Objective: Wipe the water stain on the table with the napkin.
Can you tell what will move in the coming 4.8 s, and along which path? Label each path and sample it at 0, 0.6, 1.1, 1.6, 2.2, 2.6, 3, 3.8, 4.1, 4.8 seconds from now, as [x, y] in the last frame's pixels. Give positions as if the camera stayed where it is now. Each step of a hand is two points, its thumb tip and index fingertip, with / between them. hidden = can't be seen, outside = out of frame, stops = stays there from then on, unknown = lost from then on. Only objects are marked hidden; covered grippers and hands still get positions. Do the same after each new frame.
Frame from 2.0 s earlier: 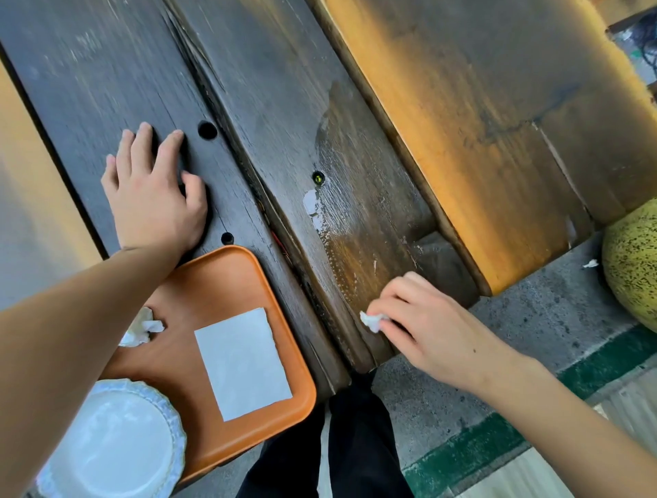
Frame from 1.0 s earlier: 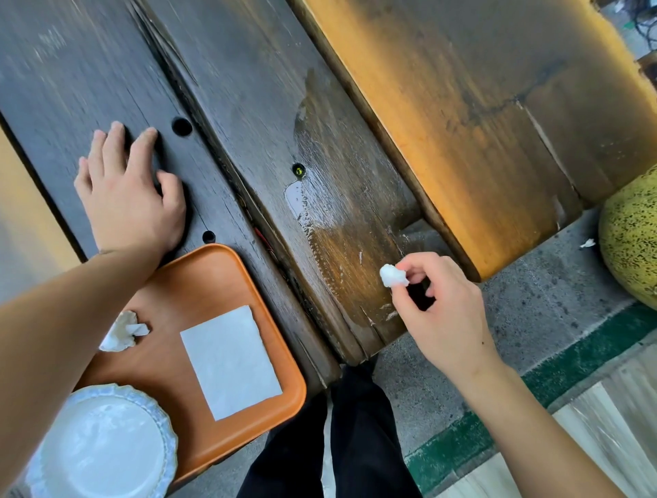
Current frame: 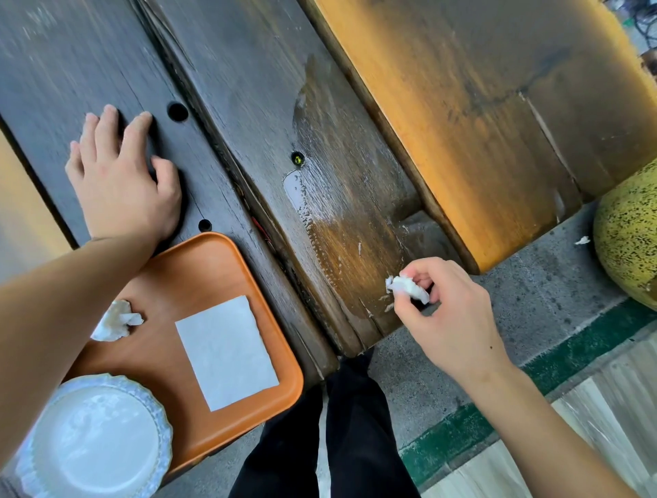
small wadded white napkin: [407, 287] [390, 281] [405, 278] [395, 309] [394, 302] [381, 290] [385, 300] [364, 305] [381, 320] [292, 155]
right hand: [398, 293]/[401, 283] [396, 281]/[388, 274] [408, 281]/[403, 281] [403, 312]/[397, 303] [397, 305]/[394, 300] [386, 291]/[383, 284] [392, 303]/[389, 299] [371, 309]/[368, 300] [381, 328]/[384, 322] [287, 153]/[288, 156]

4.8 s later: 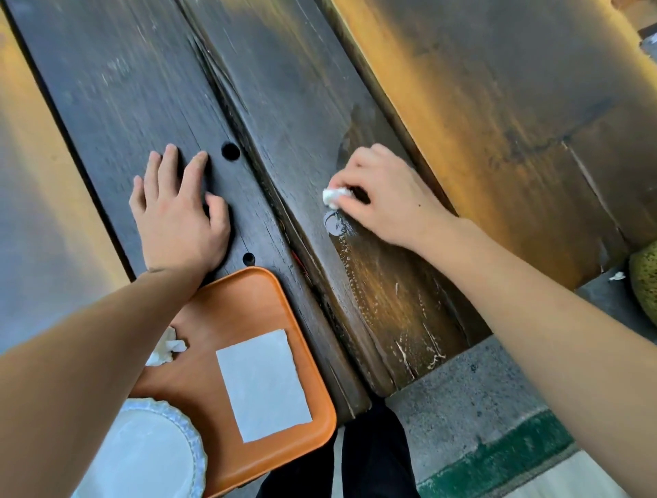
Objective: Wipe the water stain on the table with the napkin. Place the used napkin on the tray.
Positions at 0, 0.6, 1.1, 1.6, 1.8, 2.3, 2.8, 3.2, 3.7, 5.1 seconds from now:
small wadded white napkin: [336, 196] [400, 316] [345, 310] [386, 225] [402, 326] [426, 282] [407, 321] [421, 253] [433, 331] [221, 337]
left hand: [204, 197]/[193, 156] [203, 195]/[194, 154] [203, 196]/[194, 156] [203, 196]/[194, 155] [203, 196]/[194, 155] [203, 195]/[195, 155] [204, 196]/[195, 155] [204, 198]/[195, 156] [204, 198]/[195, 156] [202, 202]/[198, 168]
right hand: [332, 195]/[331, 196] [403, 315]/[397, 316] [347, 307]/[344, 304] [384, 221]/[382, 222] [409, 323]/[403, 319] [425, 283]/[421, 275] [416, 318]/[405, 319] [420, 253]/[418, 246] [436, 325]/[431, 327] [245, 326]/[244, 310]

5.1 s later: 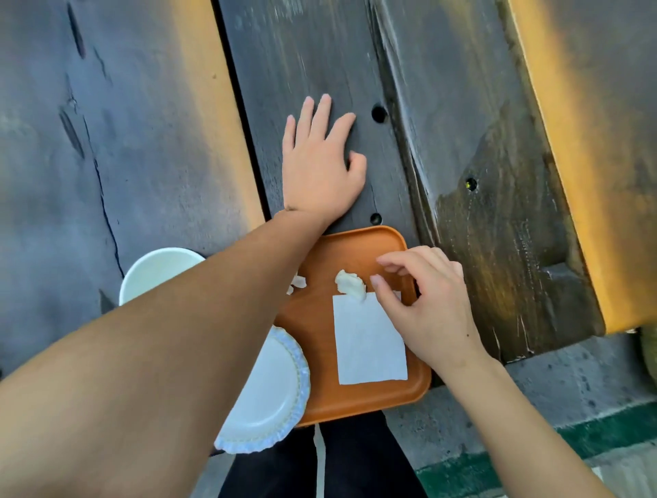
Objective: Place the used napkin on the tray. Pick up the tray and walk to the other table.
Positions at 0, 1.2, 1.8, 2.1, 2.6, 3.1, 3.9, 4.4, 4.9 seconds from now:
small wadded white napkin: [350, 283] [348, 284] [332, 289] [328, 290] [329, 279] [331, 268] [330, 269] [308, 265] [13, 420]
orange tray with dishes: [305, 334] [305, 334] [305, 334] [305, 334] [305, 334] [305, 334] [305, 334] [277, 342] outside
left hand: [346, 156]/[344, 124] [159, 361]/[168, 346] [165, 359]/[170, 346] [163, 359]/[172, 344] [164, 363]/[170, 347] [164, 363]/[170, 349] [163, 356]/[166, 333] [112, 375]/[128, 343] outside
right hand: [376, 279]/[378, 265] [343, 283]/[354, 277] [386, 291]/[391, 268] [327, 286]/[329, 288] [331, 281]/[340, 277] [331, 268]/[334, 260] [410, 332]/[426, 293] [389, 318]/[376, 304] [306, 496]/[259, 472]

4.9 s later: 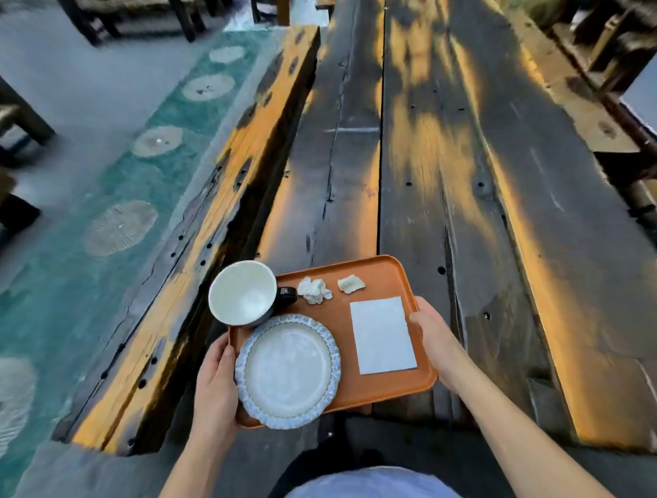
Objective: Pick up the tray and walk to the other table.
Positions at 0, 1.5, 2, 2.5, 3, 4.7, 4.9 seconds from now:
small wadded white napkin: [351, 284] outside outside outside outside outside outside
orange tray with dishes: [330, 339] outside outside outside outside outside outside
left hand: [228, 342]/[234, 327] outside outside outside outside outside outside
right hand: [400, 307]/[391, 306] outside outside outside outside outside outside

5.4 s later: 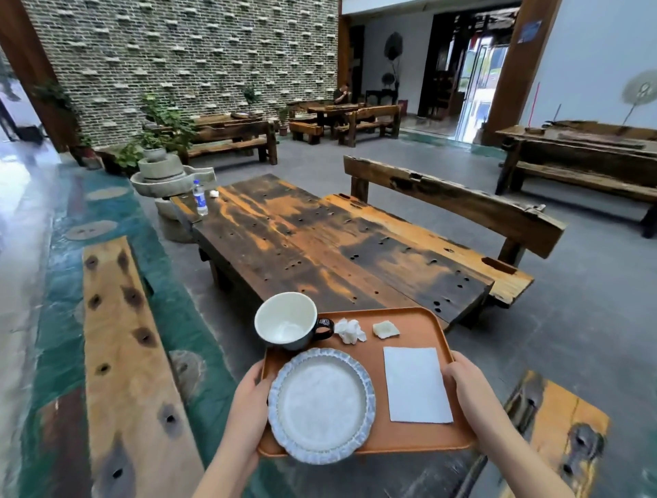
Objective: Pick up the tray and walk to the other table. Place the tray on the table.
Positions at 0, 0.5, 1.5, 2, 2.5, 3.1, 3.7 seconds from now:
small wadded white napkin: [386, 330] [331, 257] [295, 208] [287, 212] [291, 213] [290, 245] [290, 247]
orange tray with dishes: [363, 381] [311, 282] [273, 215] [263, 213] [271, 211] [272, 243] [273, 245]
left hand: [287, 359]/[289, 357] [264, 270]/[266, 270] [250, 200]/[254, 201] [253, 202]/[256, 202] [264, 197]/[268, 205] [260, 233]/[262, 235] [259, 235]/[261, 235]
right hand: [447, 373]/[431, 372] [364, 280]/[357, 283] [305, 217]/[303, 218] [289, 211]/[291, 216] [290, 214]/[289, 215] [287, 248]/[286, 249] [288, 252]/[293, 255]

